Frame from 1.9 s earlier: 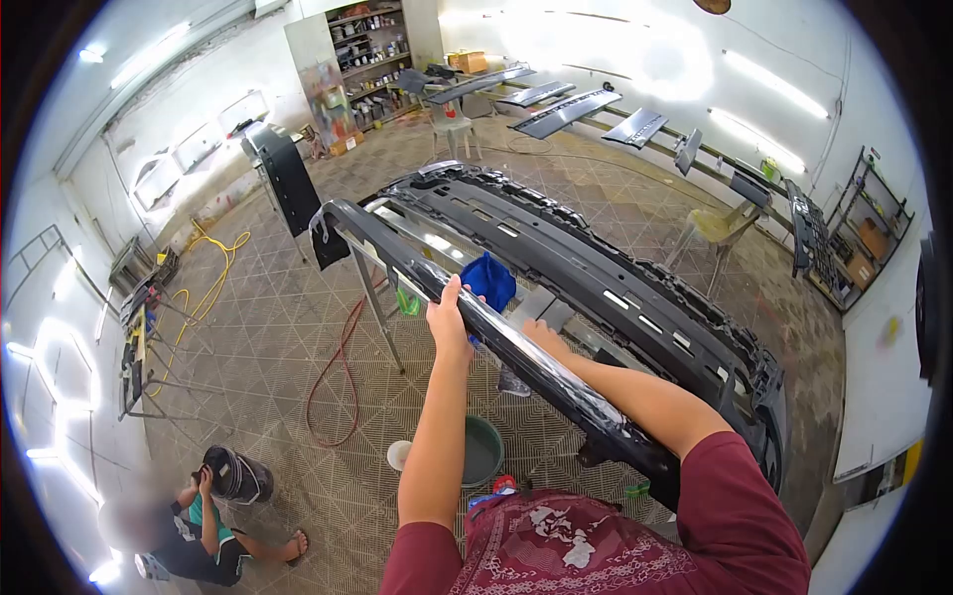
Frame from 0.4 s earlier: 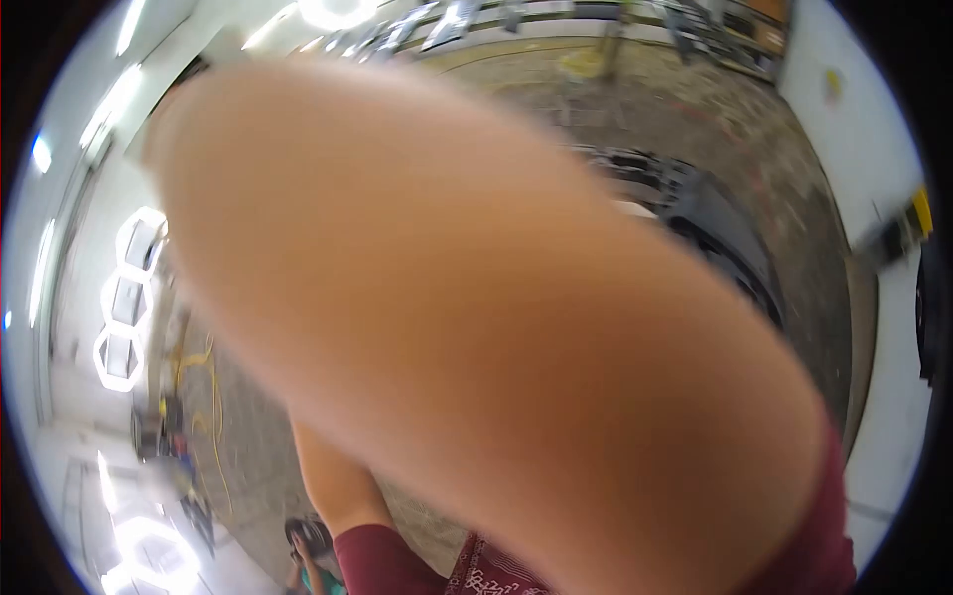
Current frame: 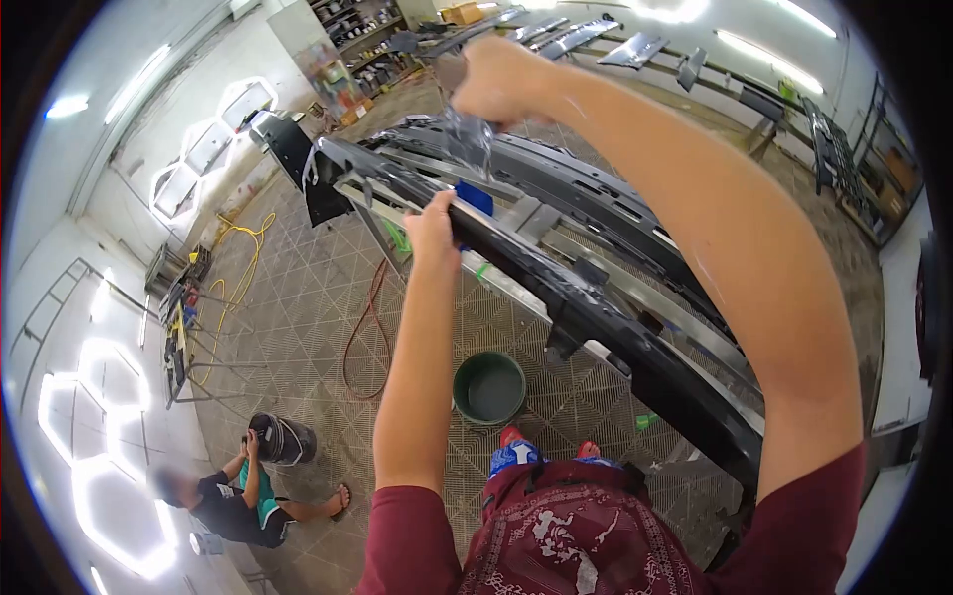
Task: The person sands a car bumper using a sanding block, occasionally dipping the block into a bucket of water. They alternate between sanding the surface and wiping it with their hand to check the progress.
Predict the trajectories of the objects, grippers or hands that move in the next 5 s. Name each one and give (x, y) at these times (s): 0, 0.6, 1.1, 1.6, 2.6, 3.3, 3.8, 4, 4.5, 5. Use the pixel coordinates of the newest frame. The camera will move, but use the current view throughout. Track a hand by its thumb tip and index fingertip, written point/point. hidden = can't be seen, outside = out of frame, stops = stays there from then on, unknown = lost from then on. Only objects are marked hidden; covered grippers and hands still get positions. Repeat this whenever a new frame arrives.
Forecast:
black car bumper: (558, 268) (545, 166) stops
sanding block with dark sandpaper: (459, 89) (405, 161) (363, 238) (378, 300) (372, 331) (378, 343) (413, 381) (428, 401) (467, 393) (484, 396)
left hand: (448, 184)/(419, 195) (406, 201)/(432, 190) (338, 237)/(373, 223) (357, 306)/(362, 290) (364, 313)/(374, 302) (369, 331)/(385, 331) (408, 372)/(423, 373) (423, 390)/(436, 391) (460, 388)/(465, 394) (457, 411)/(465, 410)
right hand: (457, 94)/(469, 101) (391, 163)/(405, 144) (351, 235)/(362, 211) (383, 276)/(391, 270) (368, 364)/(358, 339) (377, 355)/(375, 341) (409, 387)/(411, 372) (428, 394)/(436, 387) (463, 396)/(463, 388) (488, 398)/(483, 393)

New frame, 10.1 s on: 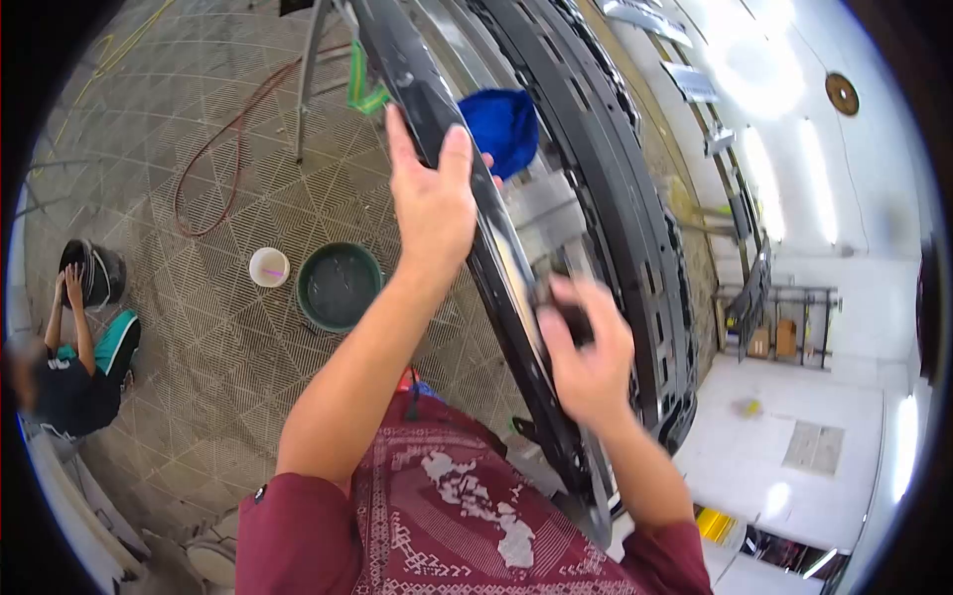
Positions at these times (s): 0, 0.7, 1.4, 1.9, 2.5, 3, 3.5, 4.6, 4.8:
black car bumper: (551, 238) (557, 240) (562, 275) (563, 278) (558, 289) stops
sanding block with dark sandpaper: (563, 312) (567, 346) (534, 238) (511, 202) (572, 361) (545, 271) (561, 286) (564, 335) (541, 300)
left hand: (460, 124)/(422, 100) (450, 117)/(435, 100) (452, 122)/(424, 101) (441, 122)/(436, 107) (448, 122)/(431, 103) (454, 131)/(430, 109) (453, 123)/(434, 101) (457, 129)/(442, 111) (453, 128)/(444, 116)
right hand: (543, 303)/(550, 274) (557, 359)/(559, 335) (529, 252)/(531, 221) (506, 220)/(506, 189) (559, 375)/(564, 348) (533, 278)/(542, 251) (545, 288)/(554, 261) (557, 349)/(563, 325) (540, 318)/(545, 289)

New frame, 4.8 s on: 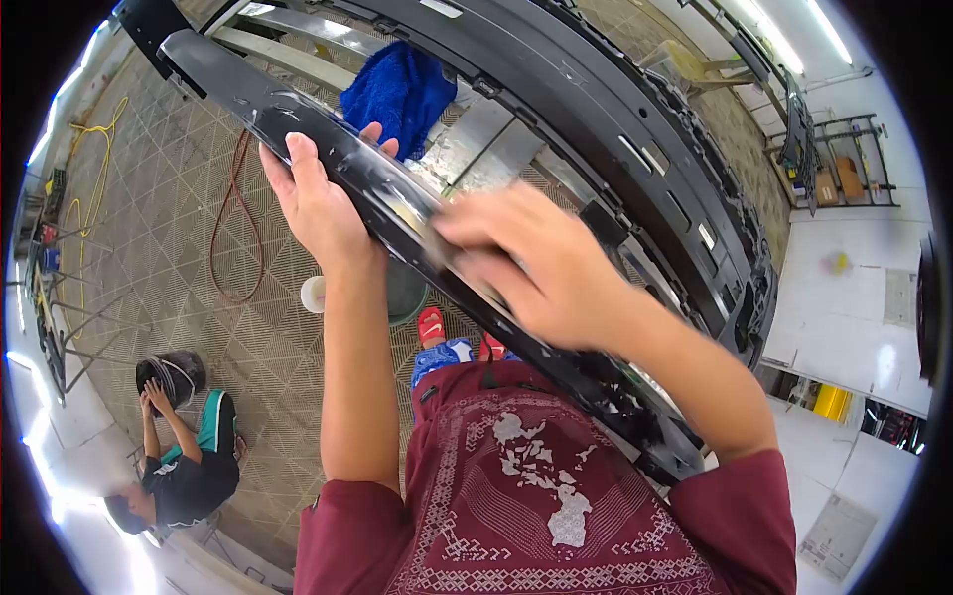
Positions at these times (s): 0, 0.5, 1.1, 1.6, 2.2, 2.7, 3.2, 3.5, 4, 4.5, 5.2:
black car bumper: (506, 216) (503, 221) (494, 220) (503, 229) (513, 232) (526, 227) (513, 230) (508, 222) (505, 227) (512, 223) (481, 212)
sanding block with dark sandpaper: (459, 245) (560, 324) (489, 268) (565, 309) (566, 309) (575, 332) (549, 316) (563, 319) (542, 291) (545, 300) (490, 263)
right hand: (472, 265)/(453, 233) (565, 344)/(548, 319) (508, 292)/(475, 239) (567, 334)/(544, 291) (569, 334)/(551, 293) (580, 348)/(561, 317) (549, 334)/(528, 296) (553, 338)/(542, 292) (543, 319)/(539, 273) (548, 320)/(523, 283) (505, 275)/(470, 243)

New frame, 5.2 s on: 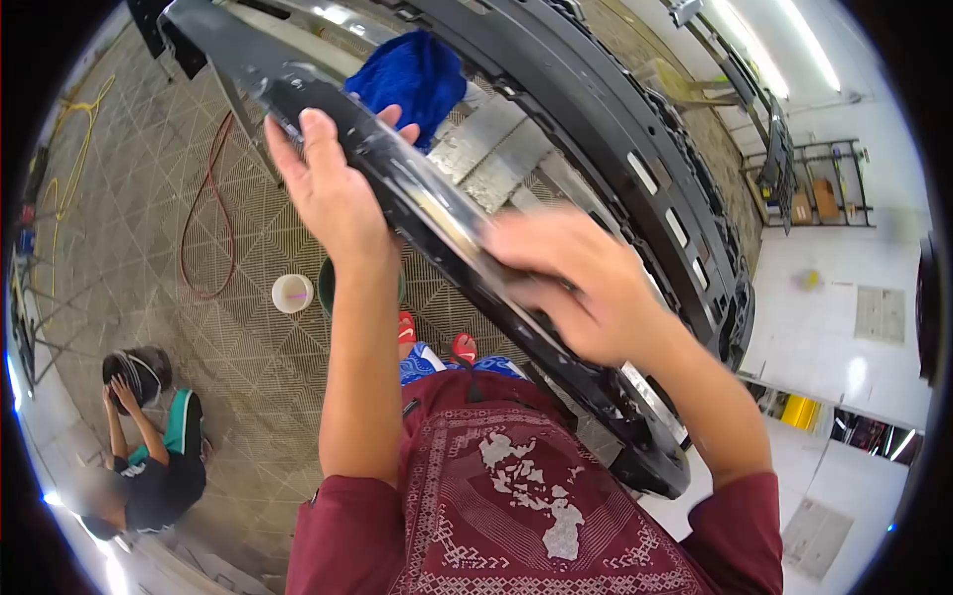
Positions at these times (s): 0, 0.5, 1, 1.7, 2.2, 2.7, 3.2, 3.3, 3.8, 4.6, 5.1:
black car bumper: (499, 216) (511, 218) (503, 226) (608, 272) (601, 259) stops
sanding block with dark sandpaper: (514, 268) (582, 338) (642, 378) (661, 390) (666, 382) (665, 381) (656, 380) stops
left hand: (309, 106)/(297, 93) (310, 106)/(300, 93) (304, 106)/(275, 100) (558, 327)/(531, 255) (593, 387)/(578, 331) (525, 344)/(526, 280) (523, 342)/(533, 280) (536, 369)/(551, 308) (491, 309)/(507, 247) (539, 312)/(527, 243) (556, 376)/(572, 307)
right hand: (525, 281)/(497, 246) (576, 353)/(567, 315) (630, 401)/(640, 363) (656, 407)/(668, 372) (659, 401)/(673, 366) (656, 402)/(668, 366) stops

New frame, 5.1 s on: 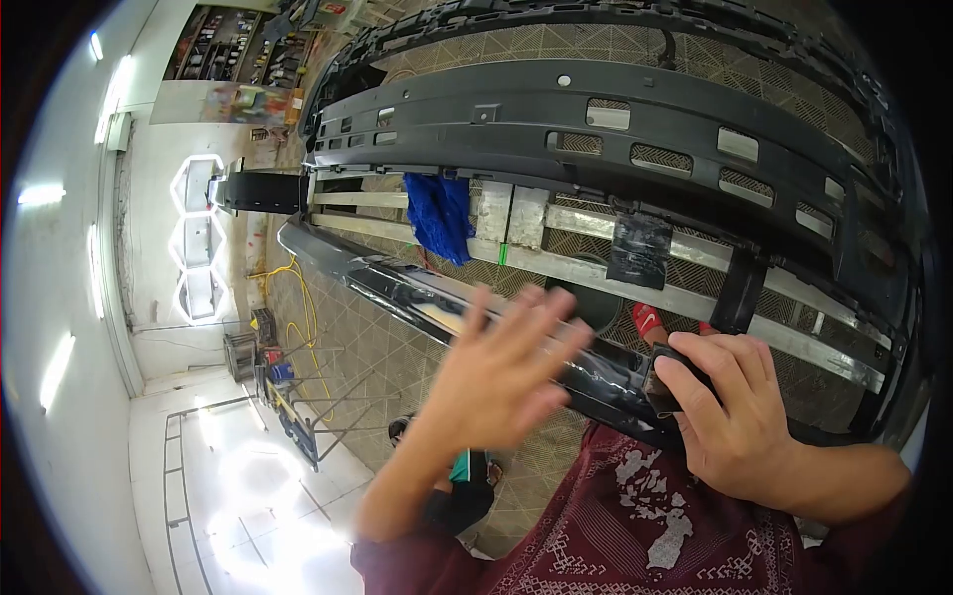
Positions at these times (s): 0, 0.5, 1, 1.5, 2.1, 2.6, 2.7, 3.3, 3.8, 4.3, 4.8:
black car bumper: (536, 283) (538, 277) (530, 233) (506, 221) (492, 229) (485, 234) (480, 237) (513, 218) (507, 213) (533, 221) (584, 273)
sanding block with dark sandpaper: (675, 375) (663, 376) (520, 351) (412, 290) (410, 284) (421, 286) (423, 289) (370, 276) (433, 331) (602, 401) (640, 388)
left hand: (561, 390)/(573, 320) (368, 244)/(340, 285) (346, 252)/(343, 257) (349, 254)/(362, 252) (349, 259)/(354, 260) (345, 263)/(352, 261) (339, 266)/(350, 261) (345, 255)/(348, 253) (336, 253)/(353, 250) (365, 247)/(324, 280) (439, 275)/(358, 294)
right hand: (685, 400)/(669, 356) (663, 403)/(645, 376) (538, 365)/(506, 345) (410, 295)/(393, 285) (403, 292)/(392, 279) (418, 294)/(411, 280) (415, 298)/(407, 283) (373, 285)/(358, 273) (437, 337)/(408, 326) (616, 414)/(583, 398) (657, 402)/(638, 383)

